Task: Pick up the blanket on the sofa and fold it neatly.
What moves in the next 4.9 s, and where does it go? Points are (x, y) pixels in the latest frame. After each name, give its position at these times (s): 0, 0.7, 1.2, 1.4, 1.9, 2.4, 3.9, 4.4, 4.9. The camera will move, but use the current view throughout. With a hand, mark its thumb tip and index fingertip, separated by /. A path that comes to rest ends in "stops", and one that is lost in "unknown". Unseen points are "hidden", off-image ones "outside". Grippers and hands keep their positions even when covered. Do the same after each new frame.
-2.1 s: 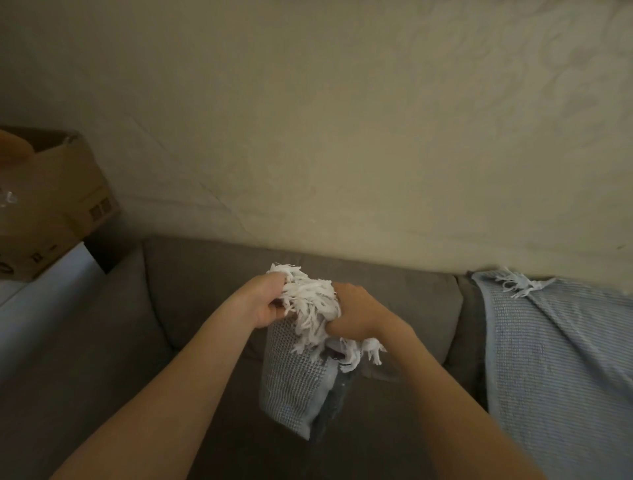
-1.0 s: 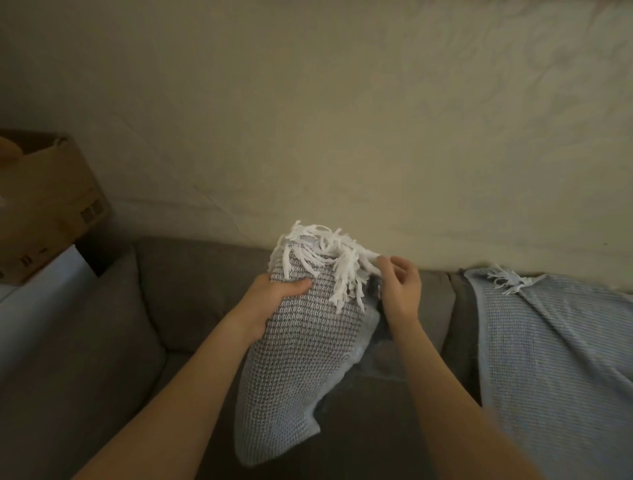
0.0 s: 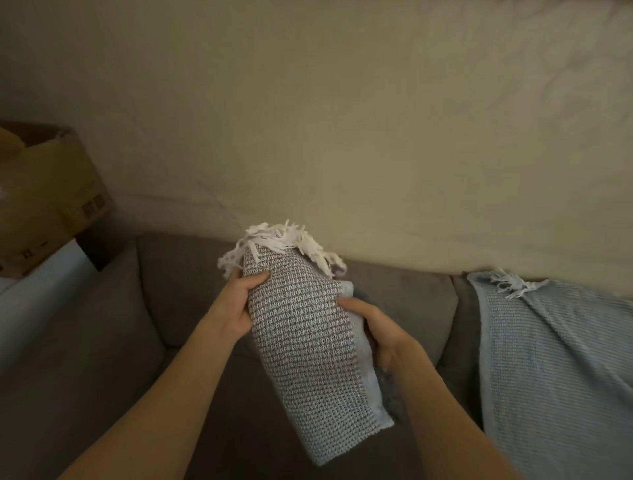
gray-and-white woven fringed blanket: (312, 341) (315, 352) (300, 355) (311, 345) (310, 339) (308, 357) (328, 315) (294, 300) (222, 282)
left hand: (276, 279)/(268, 265) (292, 294)/(292, 300) (264, 278)/(277, 279) (298, 309)/(287, 281) (294, 324)/(284, 301) (325, 318)/(312, 276) (303, 298)/(304, 300) (238, 270)/(274, 268) (186, 282)/(193, 295)
right hand: (334, 305)/(326, 312) (344, 280)/(353, 281) (332, 283)/(348, 286) (337, 278)/(348, 277) (322, 325)/(338, 285) (321, 325)/(331, 304) (353, 295)/(350, 293) (331, 294)/(320, 301) (234, 275)/(287, 282)

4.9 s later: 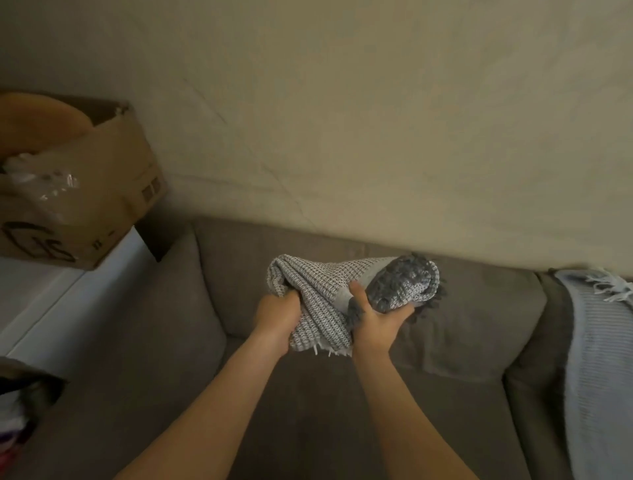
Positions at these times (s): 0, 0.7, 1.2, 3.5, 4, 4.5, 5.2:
gray-and-white woven fringed blanket: (334, 292) (306, 282) (331, 261) (274, 301) (191, 317) (134, 326) (142, 334)
left hand: (296, 291)/(303, 305) (280, 264)/(281, 272) (309, 258)/(329, 259) (242, 293)/(233, 285) (155, 303)/(143, 280) (99, 313)/(75, 275) (135, 349)/(117, 300)
right hand: (351, 285)/(404, 292) (310, 274)/(352, 265) (352, 264)/(364, 263) (318, 276)/(301, 279) (193, 308)/(195, 306) (125, 314)/(164, 302) (136, 337)/(141, 295)

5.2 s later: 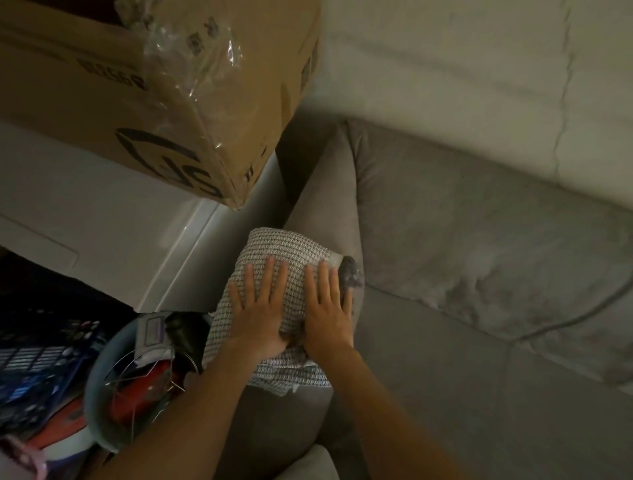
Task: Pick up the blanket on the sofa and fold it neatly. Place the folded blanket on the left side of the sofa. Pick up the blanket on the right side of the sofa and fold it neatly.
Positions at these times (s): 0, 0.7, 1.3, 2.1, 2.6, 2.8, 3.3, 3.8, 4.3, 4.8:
left hand: (307, 336)/(279, 263) (297, 332)/(282, 274) (492, 366)/(503, 376) outside outside outside outside outside outside outside
right hand: (305, 318)/(313, 264) (328, 330)/(327, 302) (549, 403)/(522, 366) outside outside outside outside outside outside outside

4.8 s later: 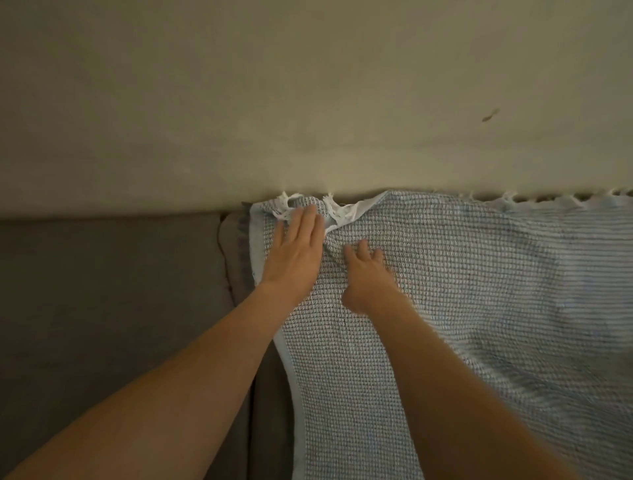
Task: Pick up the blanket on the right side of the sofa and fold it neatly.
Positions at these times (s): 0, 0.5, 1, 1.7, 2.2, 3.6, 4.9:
blue-gray woven fringed blanket: (465, 327) (465, 327) (522, 368) outside hidden outside outside
left hand: (301, 256)/(318, 210) (295, 255)/(305, 233) (315, 324)/(319, 312) outside/(21, 451) unknown
right hand: (350, 297)/(346, 241) (347, 286)/(347, 259) (340, 323)/(324, 294) outside/(484, 436) unknown

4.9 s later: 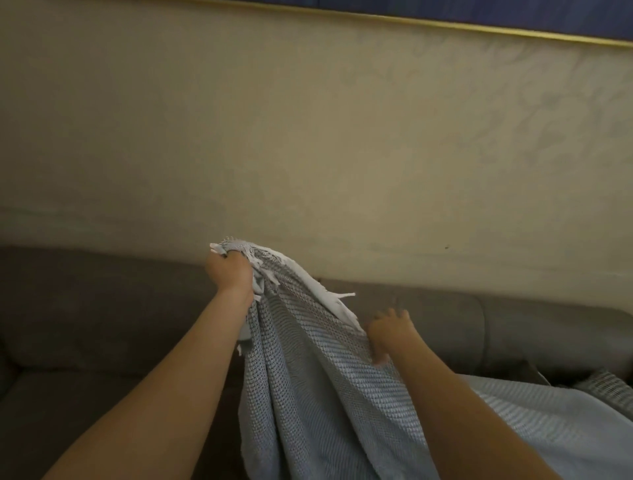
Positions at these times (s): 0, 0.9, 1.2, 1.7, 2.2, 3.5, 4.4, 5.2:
blue-gray woven fringed blanket: (356, 391) (224, 346) (236, 426) (225, 467) (111, 473) (140, 447) (165, 452) (160, 459)
left hand: (229, 258)/(236, 250) (212, 212)/(199, 216) (187, 310)/(183, 326) (200, 366)/(183, 394) (166, 383)/(157, 388) (151, 405)/(147, 384) (157, 370)/(158, 390) (179, 363)/(194, 357)
right hand: (376, 358)/(375, 332) (283, 257)/(287, 252) (265, 381)/(304, 378) (304, 354)/(295, 372) (158, 394)/(158, 336) (216, 348)/(211, 367) (252, 355)/(266, 348) (180, 404)/(202, 364)

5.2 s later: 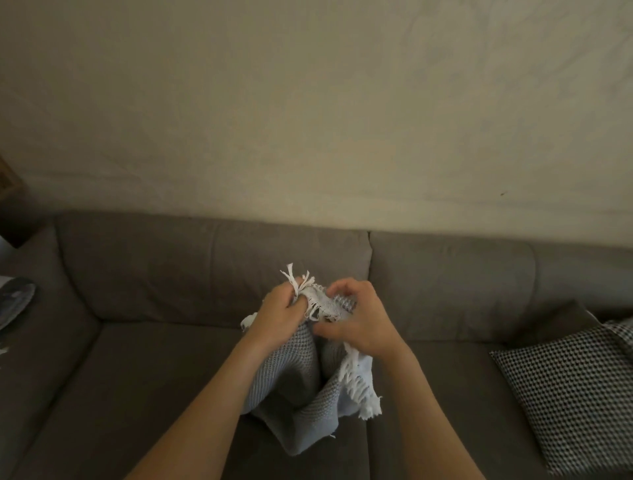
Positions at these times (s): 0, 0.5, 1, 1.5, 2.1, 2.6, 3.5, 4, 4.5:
blue-gray woven fringed blanket: (309, 371) (304, 368) (299, 373) (295, 360) (295, 371) (296, 366) (299, 372) (299, 363) (291, 360)
left hand: (304, 296)/(315, 291) (282, 284)/(275, 295) (300, 300)/(285, 308) (268, 267)/(272, 278) (312, 300)/(317, 297) (299, 316)/(278, 318) (296, 299)/(302, 306) (261, 281)/(270, 290) (262, 297)/(257, 290)
right hand: (317, 328)/(329, 296) (359, 318)/(359, 325) (316, 310)/(312, 306) (351, 334)/(353, 341) (305, 313)/(312, 274) (346, 295)/(350, 314) (323, 314)/(325, 305) (357, 353)/(359, 347) (332, 332)/(329, 341)

